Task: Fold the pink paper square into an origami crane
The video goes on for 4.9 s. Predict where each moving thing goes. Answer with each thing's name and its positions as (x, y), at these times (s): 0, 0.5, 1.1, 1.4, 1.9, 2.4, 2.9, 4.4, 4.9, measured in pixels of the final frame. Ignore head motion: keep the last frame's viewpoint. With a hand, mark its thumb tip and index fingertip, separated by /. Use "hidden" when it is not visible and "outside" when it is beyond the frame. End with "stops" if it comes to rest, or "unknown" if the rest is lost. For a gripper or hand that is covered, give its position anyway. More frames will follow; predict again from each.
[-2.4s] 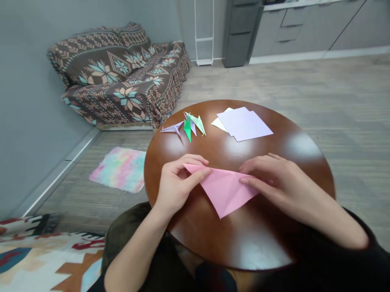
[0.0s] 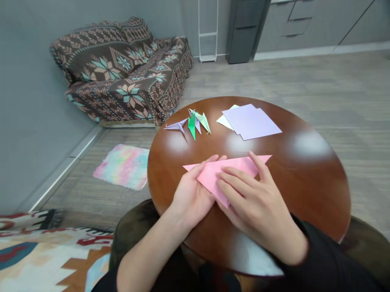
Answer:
pink origami paper: (221, 172) (222, 177) (220, 175) (219, 169) (222, 173) (222, 175) (225, 179) (241, 195) (242, 196)
left hand: (208, 163)/(216, 157) (215, 165)/(226, 159) (203, 156)/(217, 150) (204, 159)/(206, 156) (201, 155)/(216, 155) (215, 162)/(216, 157) (211, 160)/(211, 158) (226, 176)/(219, 173) (229, 183)/(228, 172)
right hand: (221, 189)/(217, 190) (234, 175)/(232, 180) (231, 180)/(226, 183) (223, 188)/(213, 178) (233, 172)/(234, 182) (241, 172)/(244, 179) (238, 172)/(245, 183) (235, 182)/(247, 198) (238, 185)/(246, 200)

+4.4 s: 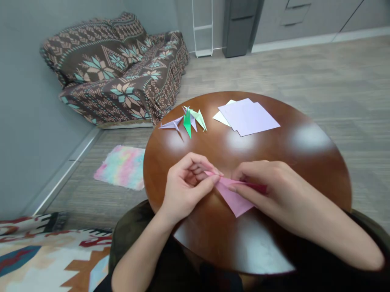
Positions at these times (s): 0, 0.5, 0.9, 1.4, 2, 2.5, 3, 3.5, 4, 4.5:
pink origami paper: (236, 195) (236, 196) (236, 200) (237, 203) (236, 205) (237, 205) (236, 203) (235, 201) stops
left hand: (220, 176)/(212, 172) (223, 183)/(222, 171) (224, 177)/(220, 185) (216, 171)/(212, 176) (218, 177)/(214, 180) (224, 179)/(220, 185) (225, 179)/(220, 187) (206, 163)/(207, 168) (212, 172)/(210, 173) (204, 164)/(207, 166)
right hand: (230, 181)/(242, 198) (233, 184)/(242, 200) (231, 185)/(240, 202) (232, 185)/(241, 203) (233, 189)/(242, 206) (228, 186)/(236, 201) (229, 187)/(235, 204) (230, 189)/(236, 206) stops

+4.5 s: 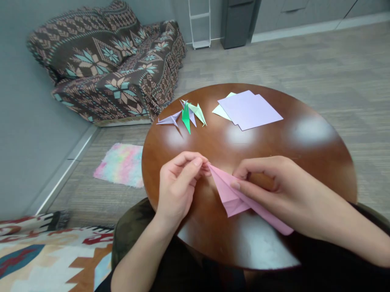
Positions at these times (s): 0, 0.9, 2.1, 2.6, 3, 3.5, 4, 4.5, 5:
pink origami paper: (238, 198) (232, 192) (231, 195) (232, 195) (233, 198) (233, 202) (232, 206) (236, 209) (237, 210)
left hand: (205, 160)/(208, 163) (230, 179)/(229, 179) (231, 182)/(231, 181) (232, 182)/(230, 180) (234, 188)/(233, 185) (240, 199)/(233, 193) (212, 176)/(208, 180) (203, 170)/(200, 174) (192, 163)/(192, 168)
right hand: (236, 186)/(241, 202) (234, 183)/(238, 196) (235, 184)/(240, 199) (235, 187)/(239, 199) (234, 191)/(250, 205) (236, 194)/(251, 206) (240, 201)/(257, 212) (239, 201)/(251, 211) (237, 202)/(255, 212)

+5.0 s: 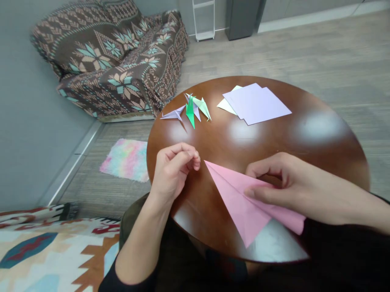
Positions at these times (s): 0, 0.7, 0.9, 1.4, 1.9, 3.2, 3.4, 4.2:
pink origami paper: (245, 203) (245, 201) (247, 201) (249, 199) (248, 196) (250, 186) stops
left hand: (199, 155)/(200, 160) (236, 181)/(227, 182) (239, 180)/(224, 186) (218, 164)/(211, 171) (225, 171)/(220, 164) (223, 159)/(222, 158) (230, 164)/(221, 168) (246, 193)/(250, 187)
right hand: (245, 195)/(264, 205) (248, 195)/(264, 203) (241, 190)/(255, 200) (240, 188)/(257, 203) (239, 187)/(259, 200) (242, 176)/(249, 190) (240, 178)/(249, 192) (242, 179)/(245, 190)

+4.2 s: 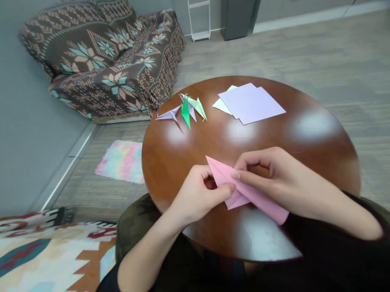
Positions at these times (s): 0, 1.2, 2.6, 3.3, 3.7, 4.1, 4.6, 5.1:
pink origami paper: (243, 189) (243, 192) (219, 158) (211, 168) (206, 166) (208, 168) (214, 152) (214, 159)
left hand: (239, 194)/(243, 188) (236, 197)/(228, 199) (217, 160)/(214, 152) (198, 152)/(203, 144) (204, 159)/(205, 140) (209, 162)/(213, 144) (223, 173)/(210, 146) (219, 168)/(204, 170)
right hand: (234, 180)/(237, 191) (235, 181)/(238, 193) (236, 165)/(232, 170) (243, 162)/(233, 163) (243, 163)/(230, 159) (235, 175)/(220, 171) (243, 156)/(236, 162) (239, 162)/(236, 165)

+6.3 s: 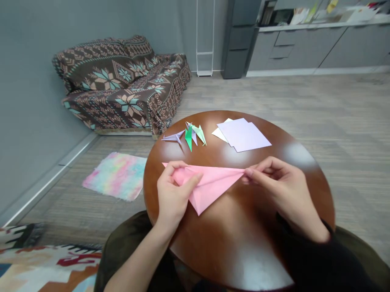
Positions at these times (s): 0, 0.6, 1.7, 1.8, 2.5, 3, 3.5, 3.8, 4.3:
pink origami paper: (204, 183) (235, 194) (217, 183) (220, 185) (226, 183) (234, 181) (234, 184) (235, 183) (233, 181)
left hand: (200, 174)/(188, 169) (201, 165)/(197, 151) (231, 175)/(221, 176) (231, 176)/(222, 178) (233, 174)/(230, 170) (240, 173)/(238, 173) (239, 175)/(240, 175) (239, 176)/(239, 176) (236, 174)/(235, 175)
right hand: (245, 169)/(255, 175) (241, 177)/(243, 178) (238, 175)/(246, 178) (240, 173)/(249, 178) (245, 167)/(258, 169) (247, 168)/(246, 171) (246, 170)/(254, 178) (246, 171)/(253, 176) (263, 154)/(260, 158)

